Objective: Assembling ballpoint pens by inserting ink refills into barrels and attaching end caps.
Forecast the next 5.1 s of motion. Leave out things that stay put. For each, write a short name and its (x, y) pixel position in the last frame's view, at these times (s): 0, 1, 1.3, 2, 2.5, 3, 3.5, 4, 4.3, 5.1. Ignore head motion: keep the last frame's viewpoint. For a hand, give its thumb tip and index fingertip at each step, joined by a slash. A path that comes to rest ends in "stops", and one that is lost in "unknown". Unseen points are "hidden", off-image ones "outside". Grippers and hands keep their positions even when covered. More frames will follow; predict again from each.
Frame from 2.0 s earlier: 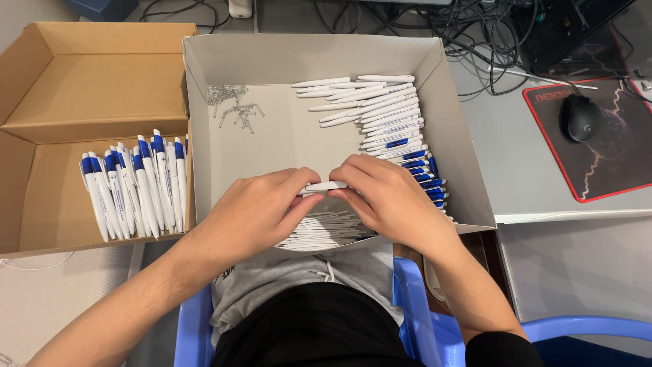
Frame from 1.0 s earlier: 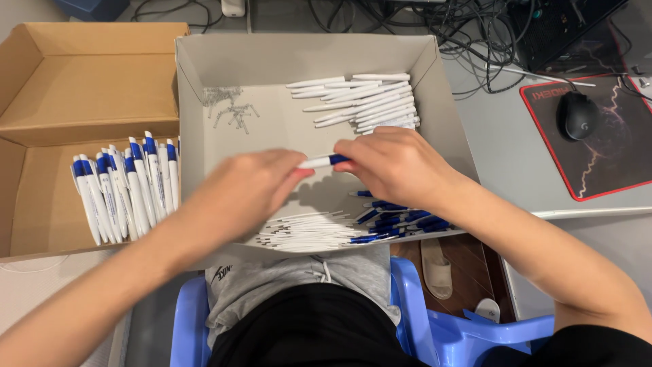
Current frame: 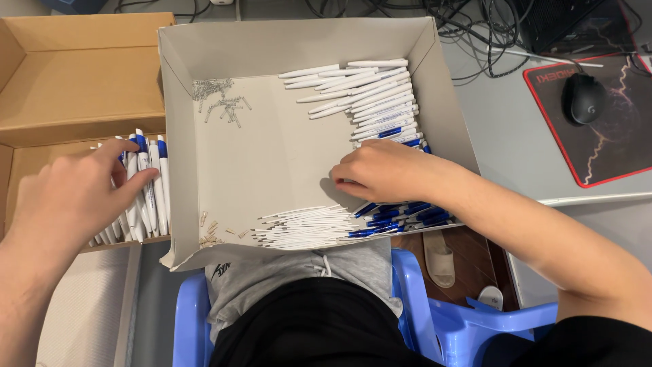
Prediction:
thin white ink refill: hidden hidden hidden (318, 174) (323, 136) (319, 134) (315, 143) (319, 146) (322, 148) (322, 131)
small metal spring: hidden hidden hidden (269, 132) (273, 135) (276, 142) (283, 145) (289, 145) (292, 148) (294, 116)
left hand: (154, 174)/(129, 162) (224, 109)/(231, 121) (242, 106)/(230, 114) (256, 137)/(258, 136) (258, 139)/(263, 138) (262, 147)/(268, 145) (273, 147)/(274, 147) (271, 144)/(278, 142) (275, 145)/(286, 153) (296, 138)/(301, 96)
right hand: (344, 185)/(354, 184) (337, 206)/(342, 199) (339, 204)/(344, 197) (336, 179)/(335, 174) (353, 131)/(348, 134) (351, 132)/(346, 132) (339, 141)/(331, 138) (335, 147)/(328, 149) (333, 145)/(327, 150) (336, 138)/(336, 149)

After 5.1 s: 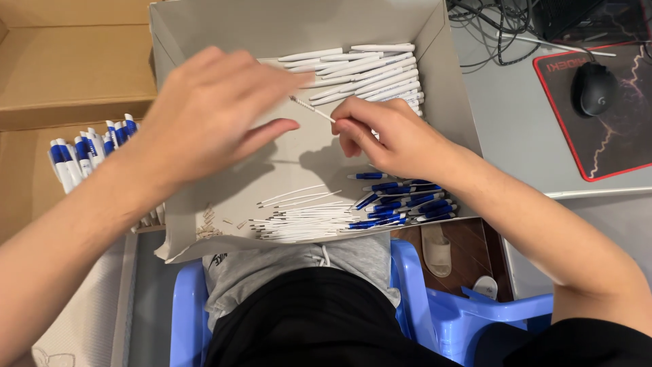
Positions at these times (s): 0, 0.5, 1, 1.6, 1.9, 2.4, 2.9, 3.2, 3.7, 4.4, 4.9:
thin white ink refill: (326, 116) (331, 110) (330, 110) (333, 108) (325, 125) (303, 133) (304, 132) (301, 132) (295, 146) (288, 142) hidden
small metal spring: (296, 100) (300, 92) (300, 89) (317, 79) (310, 102) (294, 95) (289, 100) (287, 98) (302, 110) (307, 123) hidden
white pen barrel: hidden hidden hidden hidden hidden hidden hidden hidden (357, 93) (352, 84) (317, 99)
left hand: (299, 123)/(306, 77) (212, 215)/(214, 208) (216, 202)/(215, 208) (253, 160)/(255, 159) (296, 144)/(305, 142) (304, 126)/(310, 124) (301, 129)/(308, 127) (299, 129)/(306, 127) (307, 139)/(308, 141) (308, 143)/(311, 142) (271, 121)/(273, 123)
right hand: (340, 124)/(340, 135) (342, 116)/(340, 120) (344, 116)/(337, 122) (344, 120)/(333, 124) (338, 132)/(331, 139) (366, 128)/(366, 133) (376, 137)/(375, 127) (376, 128)/(377, 132) (368, 73)/(369, 71) (381, 58)/(382, 57) (352, 102)/(341, 94)

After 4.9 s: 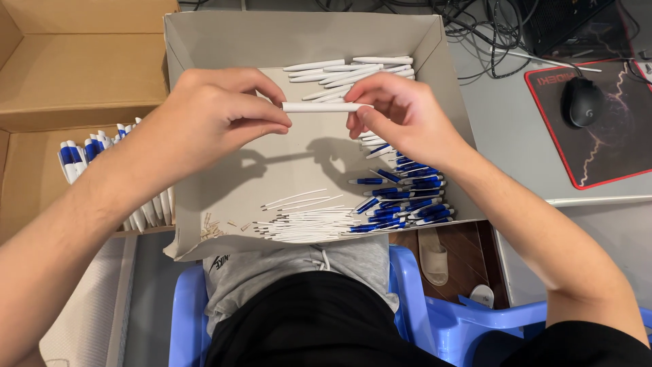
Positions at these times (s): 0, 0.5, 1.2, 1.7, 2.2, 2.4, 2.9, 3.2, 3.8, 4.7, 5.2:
white pen barrel: (326, 107) (312, 121) (321, 140) (337, 118) (302, 109) (291, 120) (295, 125) (306, 127) (315, 128) (312, 136) (312, 144)
blue pen end cap: (368, 180) (368, 180) (368, 180) (368, 180) (366, 182) (366, 182) (342, 157) (334, 162) (337, 158) hidden hidden
left hand: (283, 127)/(284, 129) (271, 129)/(271, 129) (261, 151)/(264, 163) (328, 147)/(337, 138) (317, 139)/(319, 135) (305, 145)/(304, 142) (306, 148)/(314, 145) (319, 153)/(323, 150) (329, 152)/(333, 152) (334, 156)/(323, 158) (329, 164)/(317, 164)
right hand: (358, 110)/(348, 103) (348, 133)/(326, 125) (340, 153)/(332, 142) (340, 145)/(336, 130) (347, 178)/(349, 165) (363, 189)/(366, 174) (344, 167)/(345, 158) (337, 175)/(335, 160) (339, 168)/(333, 154) (338, 166)/(335, 155) (337, 162)/(337, 157)

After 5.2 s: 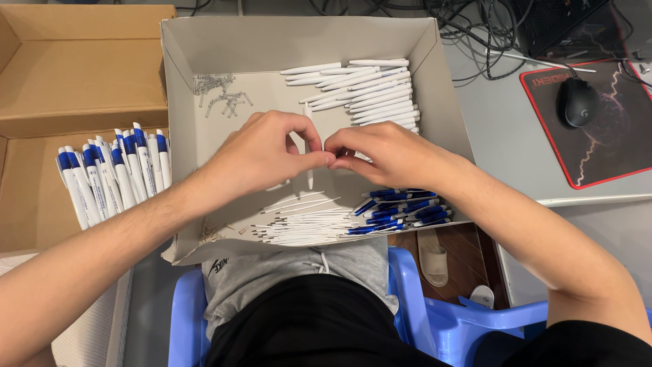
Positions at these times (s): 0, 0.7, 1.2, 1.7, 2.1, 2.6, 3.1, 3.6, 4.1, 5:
white pen barrel: (309, 146) (279, 130) (285, 144) (287, 140) (288, 146) (290, 151) (293, 160) (298, 164) stops
blue pen end cap: hidden (333, 146) (335, 142) (345, 144) (343, 148) (343, 148) (341, 151) (328, 162) stops
left hand: (326, 165)/(314, 166) (275, 136)/(286, 136) (279, 155)/(293, 136) (280, 147)/(299, 139) (285, 152)/(299, 147) (286, 155)/(297, 152) (294, 166)/(302, 161) (297, 170)/(305, 162) (304, 171)/(301, 163) (306, 170)/(303, 166)
right hand: (335, 164)/(334, 159) (336, 156)/(333, 143) (338, 151)/(332, 143) (341, 147)/(327, 133) (338, 152)/(326, 139) (338, 151)/(328, 141) (338, 157)/(327, 147) (332, 167)/(332, 162) (332, 170)/(332, 157) (332, 164)/(338, 164)

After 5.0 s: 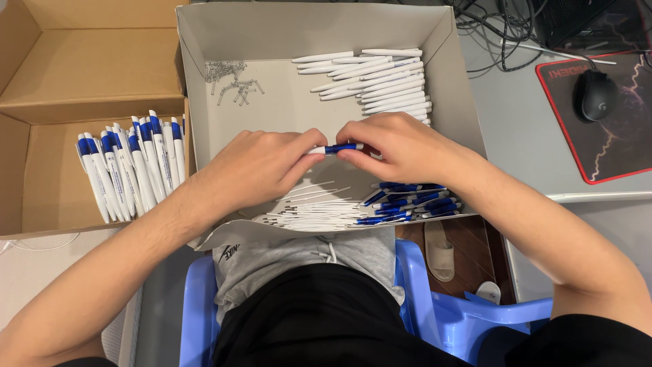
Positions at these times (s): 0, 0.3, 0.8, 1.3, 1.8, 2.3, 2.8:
left hand: (316, 157)/(313, 153) (322, 168)/(323, 148) (315, 155)/(316, 149) (325, 168)/(326, 149) (316, 155)/(318, 148) (322, 160)/(326, 149) (324, 161)/(317, 144)
right hand: (342, 151)/(347, 152) (343, 147)/(353, 159) (343, 153)/(346, 150) (343, 152)/(358, 160) (340, 156)/(344, 151) (343, 150)/(357, 164) (343, 154)/(345, 152)

